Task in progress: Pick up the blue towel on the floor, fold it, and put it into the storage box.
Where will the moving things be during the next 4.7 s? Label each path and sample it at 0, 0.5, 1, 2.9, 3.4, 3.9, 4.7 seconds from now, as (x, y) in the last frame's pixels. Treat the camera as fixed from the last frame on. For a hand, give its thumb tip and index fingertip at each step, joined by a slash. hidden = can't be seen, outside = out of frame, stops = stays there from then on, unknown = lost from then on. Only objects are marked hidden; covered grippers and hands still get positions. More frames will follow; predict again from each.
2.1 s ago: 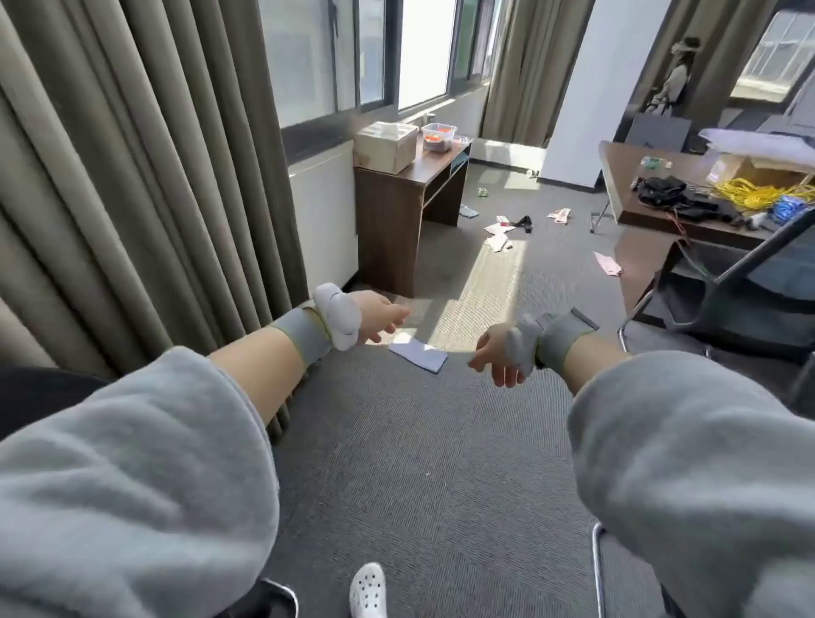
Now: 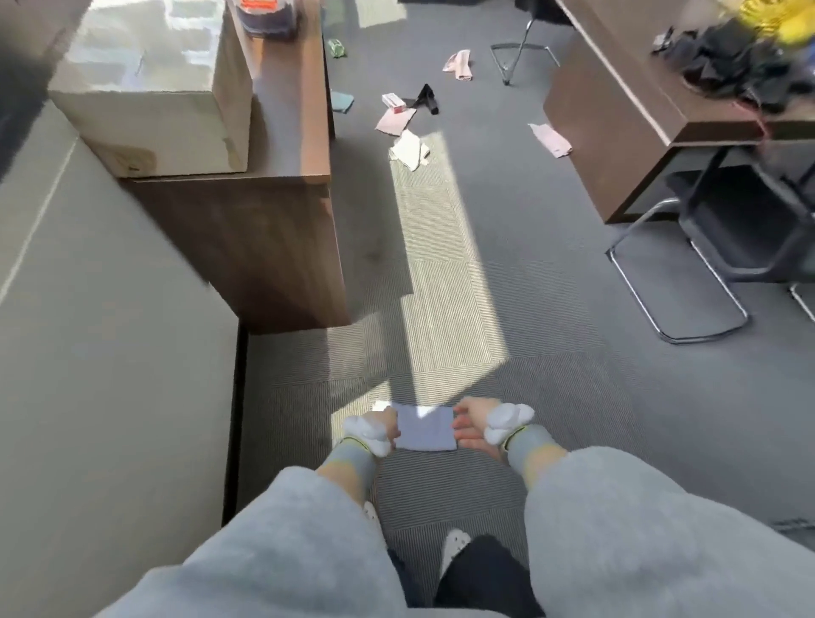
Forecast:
light blue towel: (423, 427) (423, 427) (411, 426) (417, 417) (420, 381) (409, 271) (480, 110)

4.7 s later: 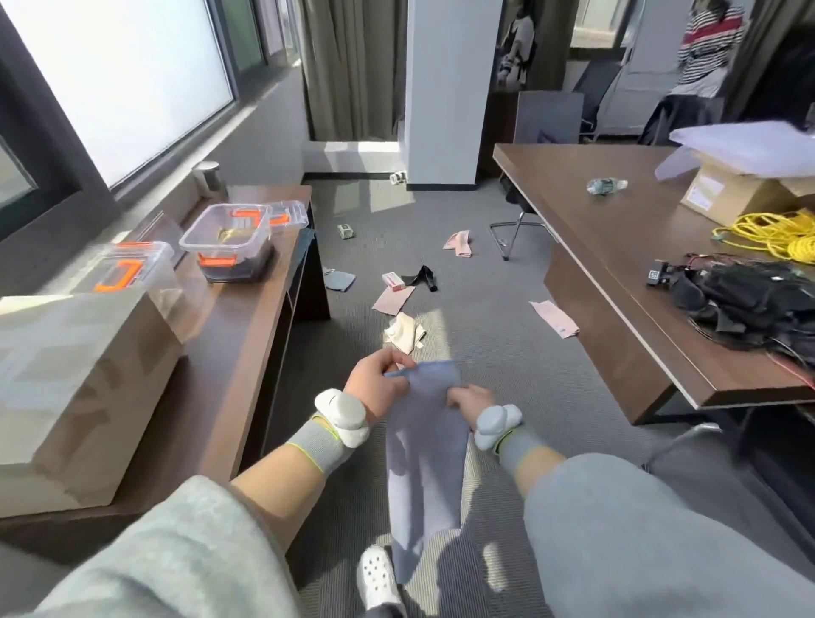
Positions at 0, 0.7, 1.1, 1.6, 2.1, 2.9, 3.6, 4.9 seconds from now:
light blue towel: (425, 459) (411, 276) (395, 244) (347, 241) (267, 205) (260, 228) (254, 222) (250, 221)
left hand: (398, 383)/(413, 371) (391, 269)/(398, 268) (384, 220)/(386, 226) (317, 221)/(319, 210) (247, 199)/(243, 191) (228, 231)/(217, 224) (226, 222)/(213, 214) (226, 224)/(226, 225)
right hand: (448, 401)/(449, 404) (428, 266)/(419, 260) (411, 223)/(410, 205) (349, 216)/(344, 206) (279, 182)/(275, 177) (239, 209)/(228, 204) (237, 208)/(230, 201) (249, 204)/(241, 200)

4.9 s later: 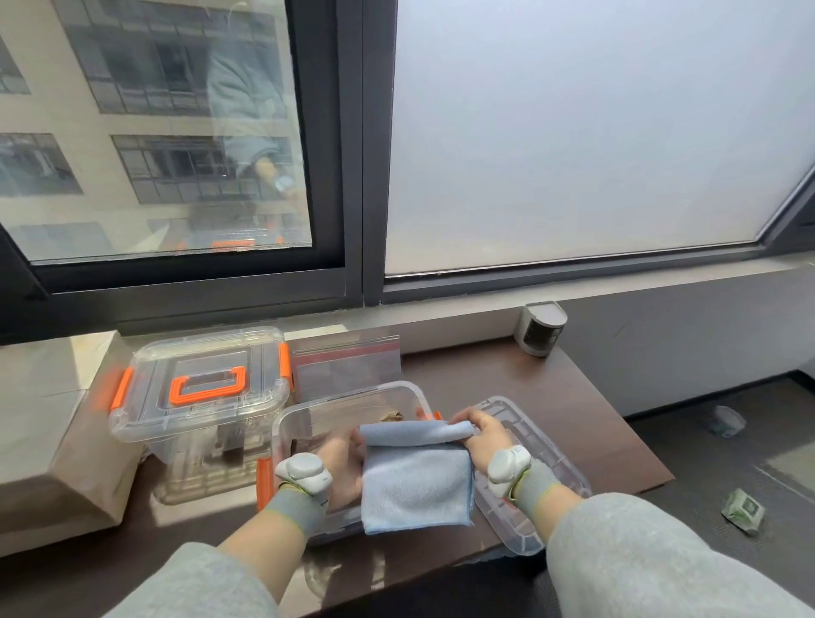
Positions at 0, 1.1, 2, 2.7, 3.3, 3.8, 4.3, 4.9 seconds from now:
light blue towel: (416, 474) (412, 462) (387, 436) (380, 440) (386, 442) (404, 448) (408, 453) (412, 452)
left hand: (370, 446)/(383, 442) (385, 457)/(373, 427) (354, 419)/(352, 415) (370, 404)/(389, 429) (371, 411)/(385, 433) (386, 429)/(382, 422) (418, 475)/(410, 415) (422, 483)/(404, 411)
right hand: (465, 442)/(450, 433) (445, 439)/(443, 432) (436, 449)/(427, 444) (388, 454)/(391, 446) (409, 440)/(403, 434) (442, 454)/(441, 438) (447, 457)/(447, 438) (449, 460)/(447, 441)

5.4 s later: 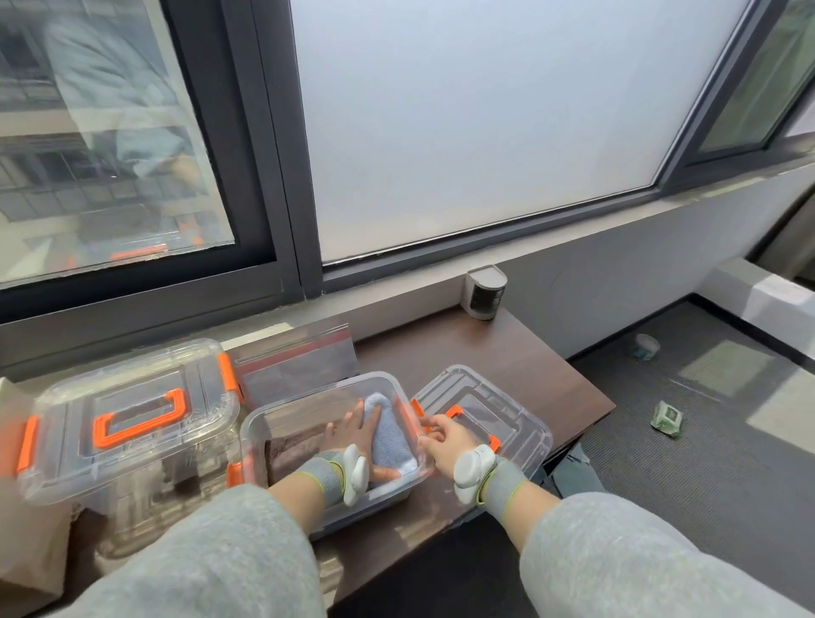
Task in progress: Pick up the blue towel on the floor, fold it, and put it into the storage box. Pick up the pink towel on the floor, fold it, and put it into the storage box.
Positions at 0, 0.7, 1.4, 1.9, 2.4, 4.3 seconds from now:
left hand: (396, 472)/(377, 401) (385, 431)/(384, 412) (374, 442)/(366, 406) (390, 454)/(396, 426) (392, 464)/(373, 405) outside
right hand: (423, 438)/(419, 422) (422, 439)/(417, 425) (421, 436)/(418, 421) (422, 436)/(418, 420) (425, 435)/(422, 420) outside

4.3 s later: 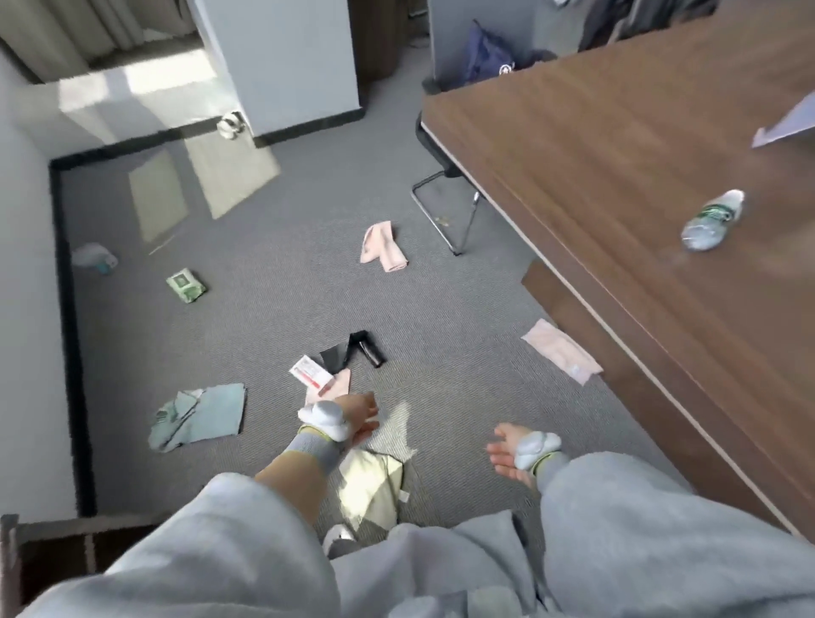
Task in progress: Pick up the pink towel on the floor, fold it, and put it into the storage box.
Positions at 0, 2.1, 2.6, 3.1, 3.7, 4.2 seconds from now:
pink towel: (562, 350) (562, 350) (562, 350) (562, 350) (560, 346) (495, 350)
left hand: (377, 396)/(379, 402) (437, 384)/(439, 390) unknown
right hand: (495, 431)/(489, 436) (455, 381)/(453, 383) (465, 376)/(464, 379) (539, 378)/(539, 381) (524, 351)/(527, 340) (460, 351)/(458, 356)

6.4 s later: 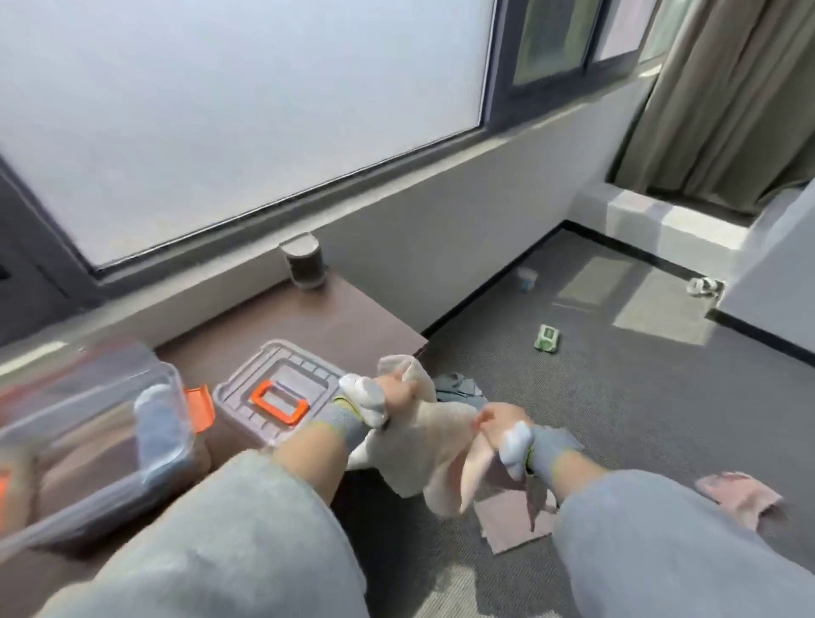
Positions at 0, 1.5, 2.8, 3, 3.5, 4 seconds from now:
pink towel: (469, 469) (307, 326) (259, 223) (302, 261) (372, 324) (348, 343)
cream cloth: (407, 436) (341, 347) stops
left hand: (416, 384)/(407, 386) (213, 360)/(215, 370) (169, 236)/(162, 237) (209, 279)/(219, 285) (312, 386)/(323, 386) (269, 381)/(277, 383)
right hand: (483, 428)/(473, 433) (286, 247)/(260, 227) (326, 186)/(320, 190) (355, 228)/(348, 236) (403, 298)/(412, 303) (377, 287)/(375, 298)

